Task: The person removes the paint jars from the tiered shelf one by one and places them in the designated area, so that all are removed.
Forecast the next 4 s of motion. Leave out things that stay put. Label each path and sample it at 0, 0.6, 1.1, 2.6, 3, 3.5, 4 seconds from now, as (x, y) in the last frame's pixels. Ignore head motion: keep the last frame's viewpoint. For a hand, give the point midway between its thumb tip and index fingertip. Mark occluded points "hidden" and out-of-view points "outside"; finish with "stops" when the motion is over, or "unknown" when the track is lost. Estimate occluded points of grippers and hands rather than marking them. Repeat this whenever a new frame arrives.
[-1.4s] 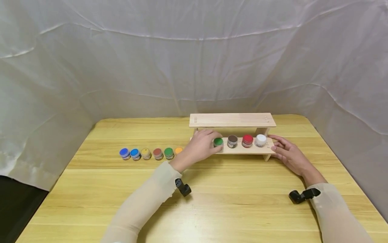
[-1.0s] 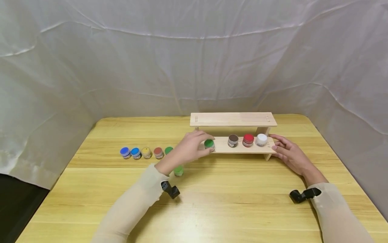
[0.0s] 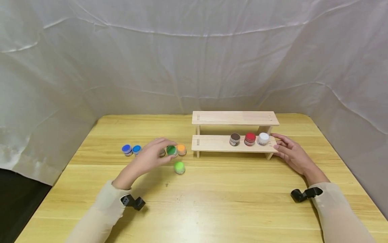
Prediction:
green-lidded paint jar: (172, 151) (167, 162) (168, 167) (169, 171) hidden hidden hidden
left hand: (177, 151) (171, 162) (171, 167) (206, 151) (225, 141) (235, 137) unknown

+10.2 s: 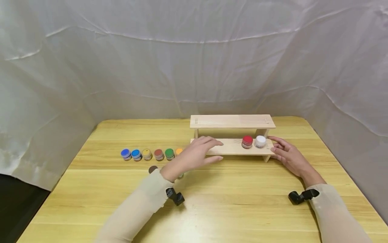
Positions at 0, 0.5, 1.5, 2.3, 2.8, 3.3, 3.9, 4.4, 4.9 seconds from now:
red-lidded paint jar: (247, 142) (247, 142) (248, 142) (236, 145) (216, 145) (191, 149) (166, 157) (152, 164) (142, 166)
left hand: (223, 151) (241, 144) (254, 141) (242, 145) (222, 145) (197, 149) (173, 156) (158, 162) (149, 164)

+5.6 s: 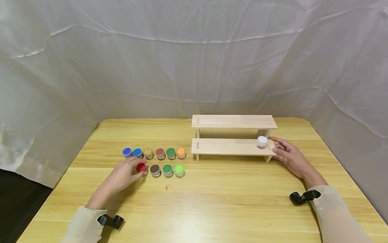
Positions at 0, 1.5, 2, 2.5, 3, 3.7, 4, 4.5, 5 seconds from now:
white-lidded paint jar: (262, 142) (262, 142) (262, 142) (262, 142) (262, 142) (263, 141) (262, 143) (249, 144) (222, 147)
left hand: (148, 167) (197, 156) (225, 151) (247, 144) (261, 140) (267, 140) (265, 142) (254, 144) (230, 146)

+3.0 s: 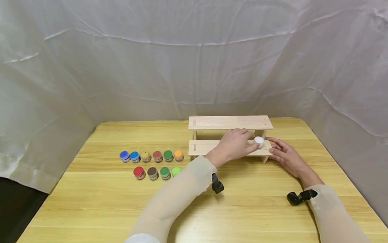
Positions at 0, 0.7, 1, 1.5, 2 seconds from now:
white-lidded paint jar: (259, 142) (260, 142) (258, 143) (246, 145) (219, 148)
left hand: (257, 141) (263, 140) (262, 142) (251, 145) (226, 147)

